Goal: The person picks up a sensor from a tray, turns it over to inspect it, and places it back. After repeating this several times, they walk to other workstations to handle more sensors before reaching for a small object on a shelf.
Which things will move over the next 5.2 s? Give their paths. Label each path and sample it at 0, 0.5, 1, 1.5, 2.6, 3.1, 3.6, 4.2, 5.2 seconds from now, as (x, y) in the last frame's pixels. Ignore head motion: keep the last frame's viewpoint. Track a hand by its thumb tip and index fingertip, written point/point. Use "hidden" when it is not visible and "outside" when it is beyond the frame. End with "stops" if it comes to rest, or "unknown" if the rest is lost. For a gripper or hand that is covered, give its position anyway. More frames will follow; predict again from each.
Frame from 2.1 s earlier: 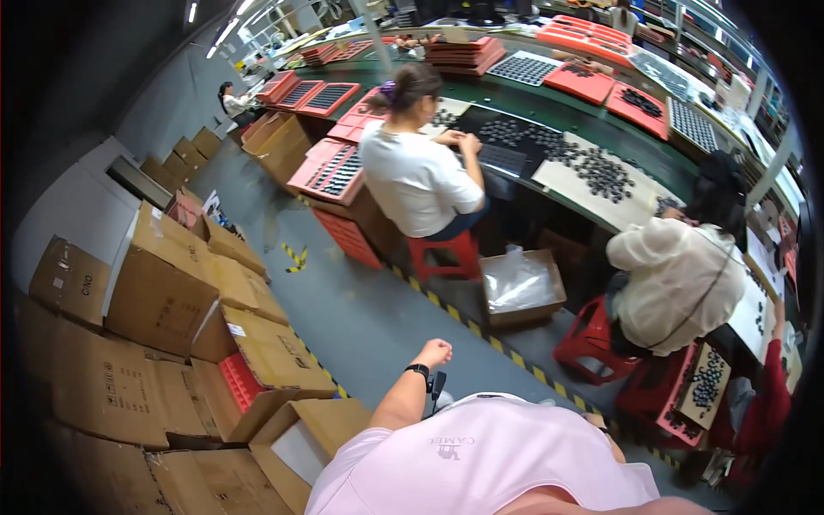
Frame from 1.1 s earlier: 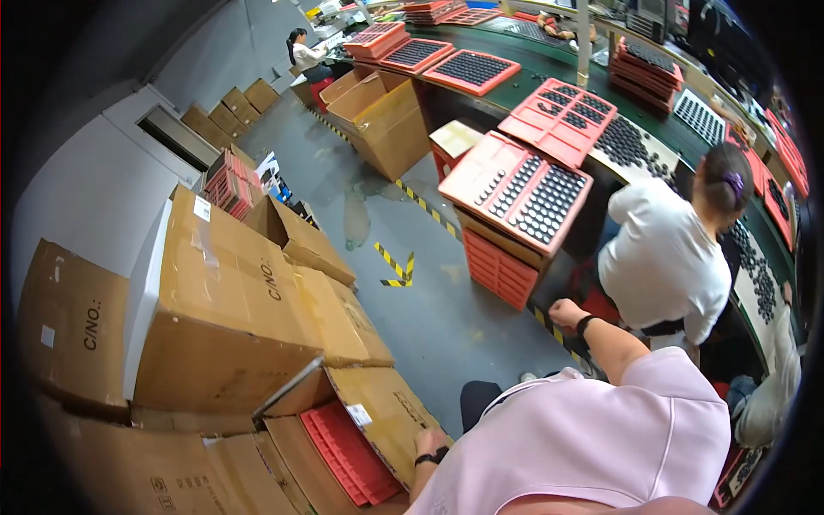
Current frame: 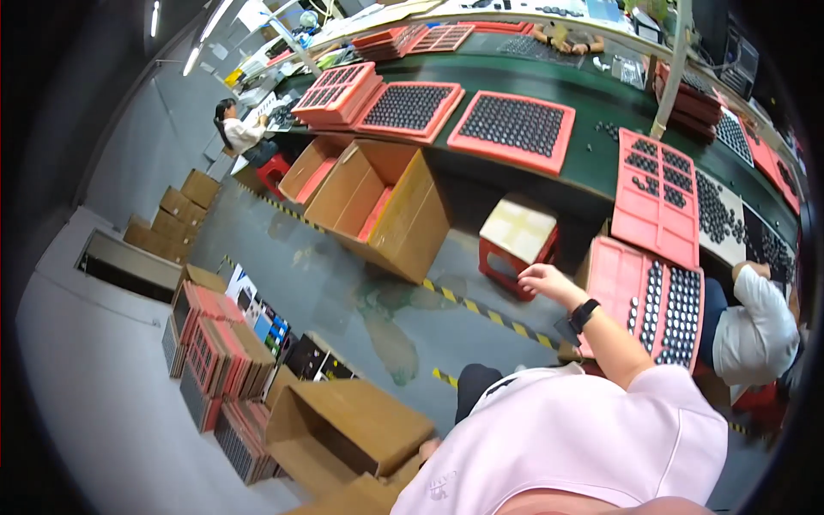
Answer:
left hand: (441, 426)/(444, 428) (394, 253)/(395, 258) (451, 119)/(455, 121) (479, 38)/(482, 41) (492, 29)/(495, 32) (483, 35)/(485, 37) (487, 67)/(487, 70) (529, 191)/(528, 196) (635, 508)/(631, 507)
right hand: (526, 278)/(523, 278) (529, 230)/(528, 232) (535, 140)/(534, 145) (514, 56)/(515, 60) (502, 28)/(503, 31) (497, 23)/(497, 26) (514, 81)/(516, 87) (532, 252)/(532, 253) outside

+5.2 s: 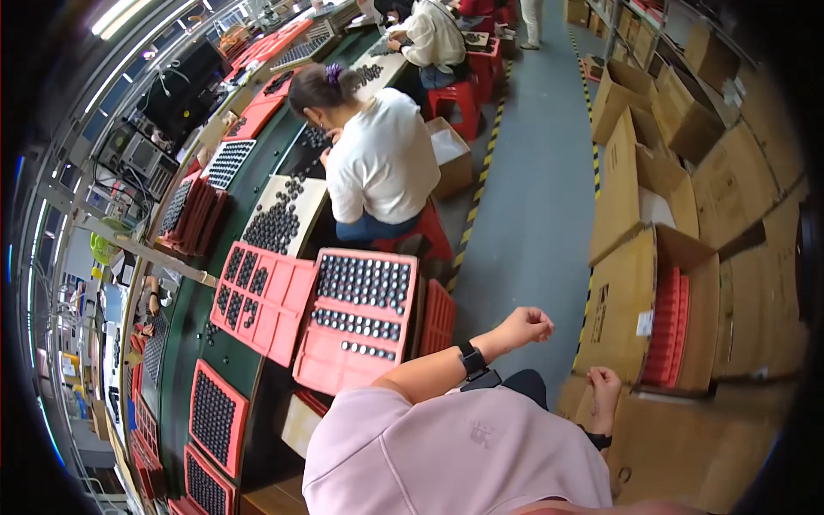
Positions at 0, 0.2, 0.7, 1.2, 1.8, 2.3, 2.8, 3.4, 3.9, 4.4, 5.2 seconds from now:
left hand: (549, 324)/(548, 327) (547, 247)/(547, 251) (513, 120)/(515, 124) (509, 44)/(510, 47) (496, 22)/(497, 24) (475, 0)/(476, 3) outside outside outside outside outside
right hand: (591, 368)/(591, 371) (608, 303)/(607, 306) (567, 126)/(569, 128) (557, 67)/(558, 69) (528, 23)/(529, 25) (507, 9)/(507, 10) outside outside outside stops

